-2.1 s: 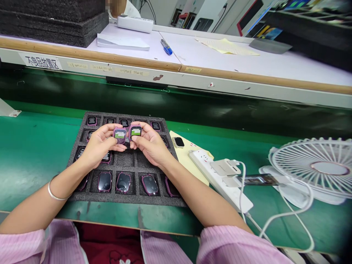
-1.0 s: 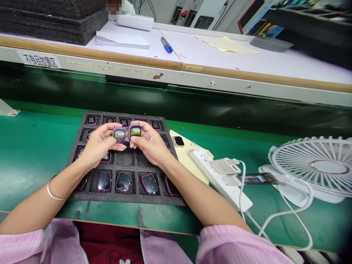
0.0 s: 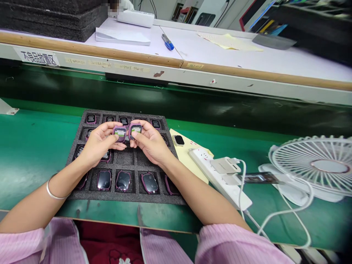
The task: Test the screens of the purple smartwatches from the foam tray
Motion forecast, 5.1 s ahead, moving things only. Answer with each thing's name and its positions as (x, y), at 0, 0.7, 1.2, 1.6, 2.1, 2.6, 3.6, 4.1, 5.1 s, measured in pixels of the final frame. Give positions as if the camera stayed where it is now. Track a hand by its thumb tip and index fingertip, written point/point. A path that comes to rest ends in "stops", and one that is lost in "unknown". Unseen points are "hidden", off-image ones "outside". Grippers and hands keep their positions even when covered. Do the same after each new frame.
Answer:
purple smartwatch: (120, 133) (119, 133) (120, 48) hidden hidden hidden hidden hidden (111, 133)
purple smartwatch: (136, 131) (135, 131) (152, 47) hidden hidden hidden hidden hidden (129, 133)
left hand: (121, 137)/(120, 126) (120, 140)/(120, 126) (116, 21)/(121, 28) unknown
right hand: (130, 132)/(131, 124) (130, 136)/(131, 123) (164, 32)/(155, 17) unknown

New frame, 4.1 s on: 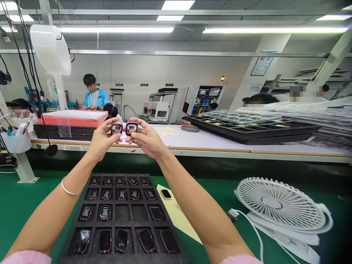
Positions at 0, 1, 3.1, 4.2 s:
purple smartwatch: (117, 129) (113, 189) (103, 171) (126, 207)
purple smartwatch: (131, 128) (125, 188) (152, 175) (143, 206)
left hand: (124, 136)/(119, 119) (118, 191)/(115, 182) (107, 172)/(108, 168) (128, 217)/(128, 203)
right hand: (130, 135)/(130, 121) (124, 189)/(122, 181) (145, 180)/(143, 173) (144, 217)/(139, 199)

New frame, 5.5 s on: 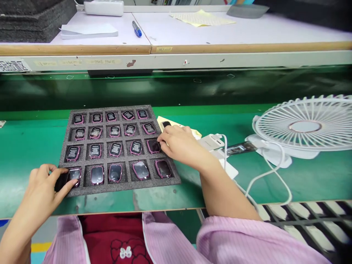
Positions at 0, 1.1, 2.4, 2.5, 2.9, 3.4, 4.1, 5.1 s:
purple smartwatch: (74, 177) (75, 110) (90, 135) (90, 136) (90, 135) (91, 136) (92, 135) (91, 133)
purple smartwatch: (153, 146) (101, 109) (110, 134) (110, 135) (109, 135) (110, 135) (109, 135) (111, 131)
left hand: (75, 179)/(67, 171) (96, 116)/(94, 99) (101, 139)/(98, 124) (102, 139)/(99, 125) (101, 140)/(99, 124) (102, 140)/(99, 125) (102, 139)/(100, 125) (104, 136)/(97, 122)
right hand: (159, 140)/(158, 143) (105, 114)/(100, 100) (114, 136)/(106, 127) (114, 137)/(106, 127) (114, 137)/(106, 127) (115, 138)/(106, 127) (115, 137)/(106, 127) (114, 132)/(108, 122)

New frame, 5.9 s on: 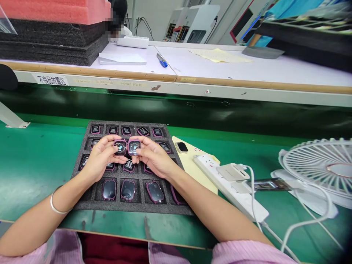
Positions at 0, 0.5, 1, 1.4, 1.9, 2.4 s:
right hand: (134, 152)/(130, 140) (132, 151)/(130, 141) (132, 154)/(129, 141) (134, 144)/(130, 143) (132, 150)/(130, 143) (133, 154)/(130, 142)

